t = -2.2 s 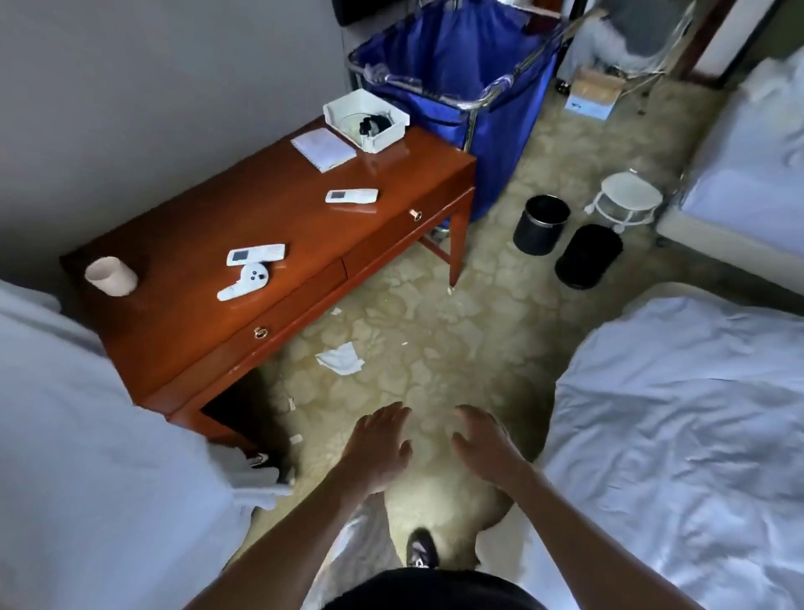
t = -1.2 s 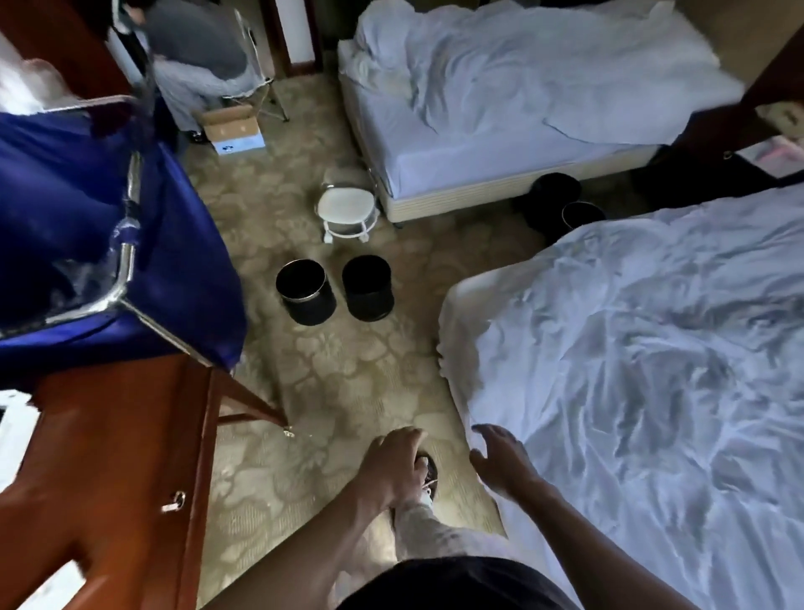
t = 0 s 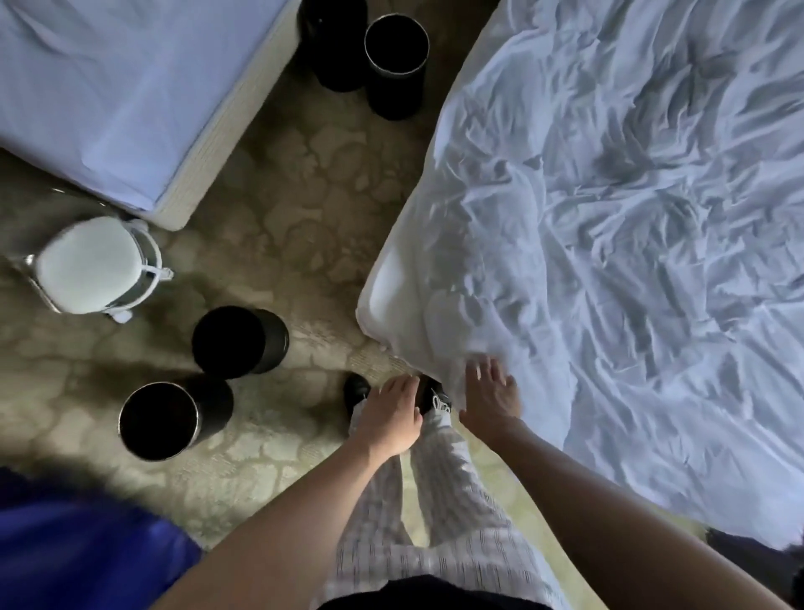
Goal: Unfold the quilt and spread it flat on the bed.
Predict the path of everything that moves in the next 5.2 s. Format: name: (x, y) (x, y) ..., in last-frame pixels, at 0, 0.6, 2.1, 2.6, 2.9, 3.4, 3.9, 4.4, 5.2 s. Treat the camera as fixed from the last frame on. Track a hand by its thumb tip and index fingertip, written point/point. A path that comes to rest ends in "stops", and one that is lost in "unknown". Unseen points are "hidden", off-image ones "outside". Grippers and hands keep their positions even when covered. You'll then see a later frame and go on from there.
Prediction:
white wrinkled quilt: (653, 189) (648, 197) (683, 170) (659, 171) stops
left hand: (415, 406)/(414, 381) (453, 406)/(451, 342) (298, 351)/(312, 340) (325, 292)/(339, 269) (357, 246)/(371, 225) (388, 100)/(402, 77) outside outside outside
right hand: (464, 407)/(473, 358) (504, 371)/(498, 360) (385, 366)/(386, 344) (393, 335)/(415, 299) (424, 280)/(445, 249) (440, 132)/(460, 115) outside outside outside

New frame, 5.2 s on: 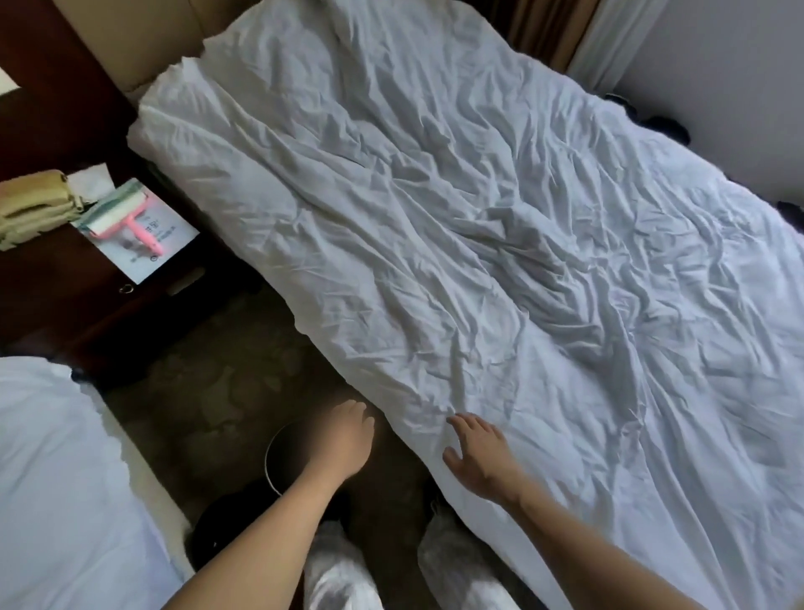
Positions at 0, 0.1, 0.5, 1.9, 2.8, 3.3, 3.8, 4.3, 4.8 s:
white wrinkled quilt: (534, 270) (534, 270) (534, 270) (490, 294) (478, 254) stops
left hand: (369, 414)/(362, 400) (362, 402)/(356, 388) (355, 379)/(346, 378) (323, 426)/(316, 426) (312, 461)/(300, 448) (307, 435)/(310, 417) (337, 332)/(331, 328) (303, 240)/(296, 239) (221, 167)/(223, 170)
right hand: (446, 442)/(451, 411) (427, 424)/(435, 400) (401, 422)/(406, 423) (389, 489)/(373, 506) (385, 523)/(377, 542) (397, 500)/(394, 507) (432, 353)/(432, 345) (411, 254)/(409, 249) (303, 173)/(305, 173)

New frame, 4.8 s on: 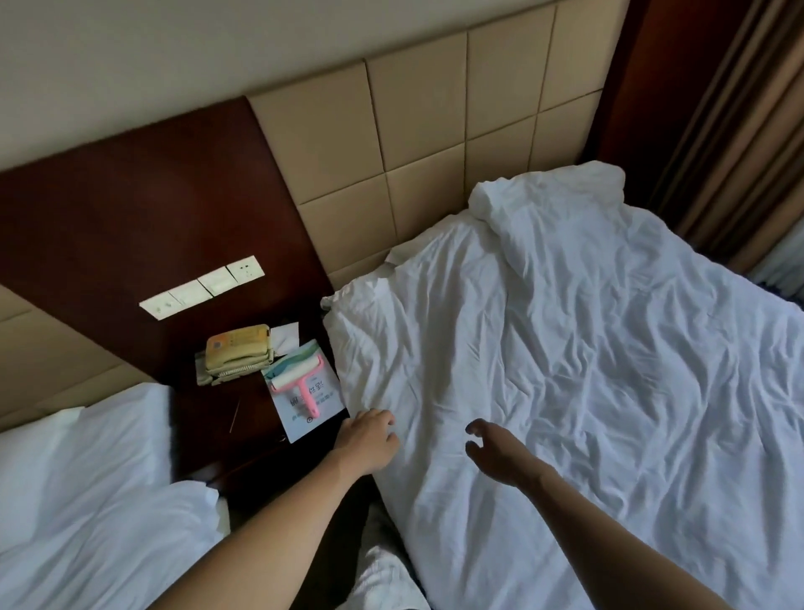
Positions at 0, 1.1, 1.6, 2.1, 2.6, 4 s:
white wrinkled quilt: (616, 402) (616, 402) (616, 402) (443, 308) (433, 303) (490, 335)
left hand: (395, 430)/(394, 422) (337, 320)/(336, 322) (368, 303)/(362, 286) (348, 308)/(348, 308) (339, 307)/(317, 309) (371, 341)/(383, 321)
right hand: (469, 444)/(469, 433) (374, 327)/(383, 329) (376, 324)/(392, 330) (356, 325)/(359, 329) (349, 324)/(351, 325) (401, 391)/(417, 389)

